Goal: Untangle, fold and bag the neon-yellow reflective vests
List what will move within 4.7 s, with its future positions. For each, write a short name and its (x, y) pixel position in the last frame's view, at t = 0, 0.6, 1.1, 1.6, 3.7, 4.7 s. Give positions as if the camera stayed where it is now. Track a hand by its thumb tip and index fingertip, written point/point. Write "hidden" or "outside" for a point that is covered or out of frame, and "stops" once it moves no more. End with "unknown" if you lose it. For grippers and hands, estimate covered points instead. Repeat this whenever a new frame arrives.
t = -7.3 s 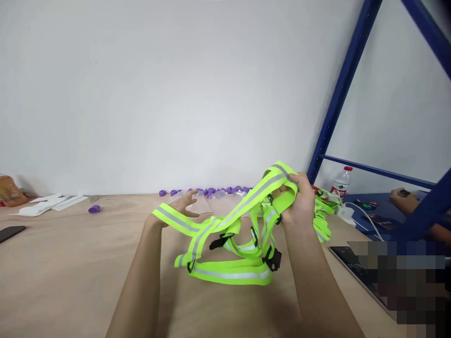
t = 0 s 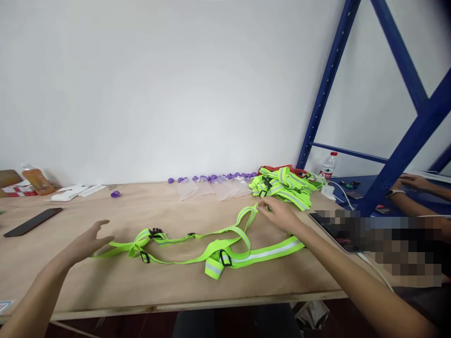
neon-yellow reflective strap vest: (208, 246) (211, 240) (217, 239) (210, 232) (224, 246) (222, 240)
left hand: (119, 226)/(114, 221) (233, 233)/(235, 222) (218, 216)/(216, 210) (201, 226)/(194, 233) (186, 191)/(180, 194) (147, 224)/(142, 228)
right hand: (259, 208)/(259, 210) (262, 288)/(254, 272) (282, 267)/(284, 280) (292, 267)/(279, 249) (282, 203)/(292, 208) (222, 230)/(218, 217)

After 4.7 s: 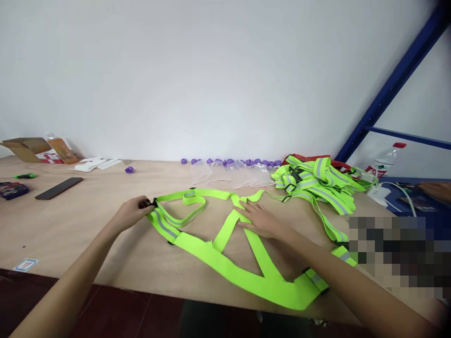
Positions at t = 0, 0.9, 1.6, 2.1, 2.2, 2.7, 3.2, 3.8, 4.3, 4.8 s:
neon-yellow reflective strap vest: (236, 235) (243, 238) (259, 247) (252, 238) (253, 238) (255, 237) (257, 236) (256, 236) (253, 245) (256, 235)
left hand: (156, 206)/(152, 209) (181, 228)/(184, 209) (215, 261)/(217, 239) (223, 260)/(219, 241) (228, 261)/(223, 243) (243, 271)/(241, 254) (247, 277)/(244, 257) (251, 279)/(246, 249) (187, 283)/(192, 259) (191, 241)/(194, 230)
right hand: (237, 224)/(234, 207) (365, 268)/(348, 245) (369, 247)/(352, 238) (293, 282)/(286, 247) (307, 287)/(297, 246) (302, 283)/(288, 255) (294, 288)/(282, 263) (276, 285)/(269, 255) (340, 315)/(323, 280) (346, 266)/(330, 251)

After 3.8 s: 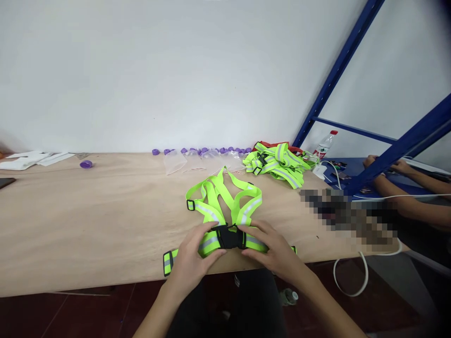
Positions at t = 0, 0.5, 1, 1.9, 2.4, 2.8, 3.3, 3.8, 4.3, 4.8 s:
neon-yellow reflective strap vest: (227, 212) (225, 220) (227, 211) (228, 224) (229, 223) (230, 224) (227, 226) (226, 223) (225, 219) (227, 222)
left hand: (223, 247)/(218, 224) (164, 264)/(168, 243) (166, 225)/(169, 216) (230, 273)/(236, 244) (232, 284)/(240, 248) (231, 285)/(238, 249) (238, 283)/(237, 247) (239, 284)/(237, 248) (240, 287)/(238, 248) (223, 259)/(235, 249)
right hand: (244, 248)/(238, 226) (288, 258)/(278, 237) (292, 222)/(283, 214) unknown

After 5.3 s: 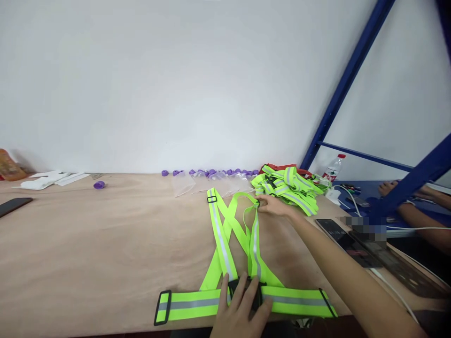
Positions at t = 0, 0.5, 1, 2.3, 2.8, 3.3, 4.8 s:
neon-yellow reflective strap vest: (238, 257) (242, 258) (240, 258) (245, 258) (251, 253) (245, 251) (242, 257)
left hand: (262, 312)/(269, 299) (259, 311)/(275, 307) (268, 320)/(273, 296) (222, 281)/(209, 256) (265, 300)/(272, 269) (253, 298)/(274, 284) unknown
right hand: (259, 209)/(252, 200) (252, 194)/(250, 189) (243, 198)/(241, 189) (220, 337)/(217, 295) outside/(228, 322) (333, 329)/(318, 291) (229, 321)/(227, 292)

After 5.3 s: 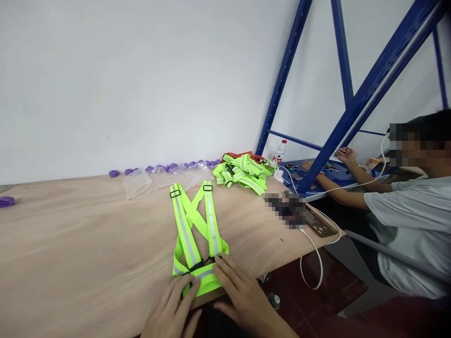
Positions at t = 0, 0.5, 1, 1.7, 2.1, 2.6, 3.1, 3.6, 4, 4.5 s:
neon-yellow reflective strap vest: (199, 242) (198, 243) (198, 247) (197, 238) (199, 262) (202, 244) (201, 258) (200, 265) (201, 252) (204, 256)
left hand: (190, 303)/(200, 281) (193, 300)/(201, 283) (190, 298)/(202, 286) (194, 263)/(193, 257) (188, 307)/(192, 281) (190, 251)/(191, 250) (201, 300)/(197, 283) (199, 304)/(204, 286) (195, 239)/(193, 259) (193, 257)/(194, 252)
right hand: (217, 296)/(211, 268) (221, 290)/(213, 272) (221, 288)/(213, 278) (209, 262)/(208, 252) (214, 303)/(210, 280) (208, 248)/(212, 242) (211, 299)/(206, 265) (218, 288)/(212, 269) (212, 254)/(210, 253) (212, 259)/(213, 257)

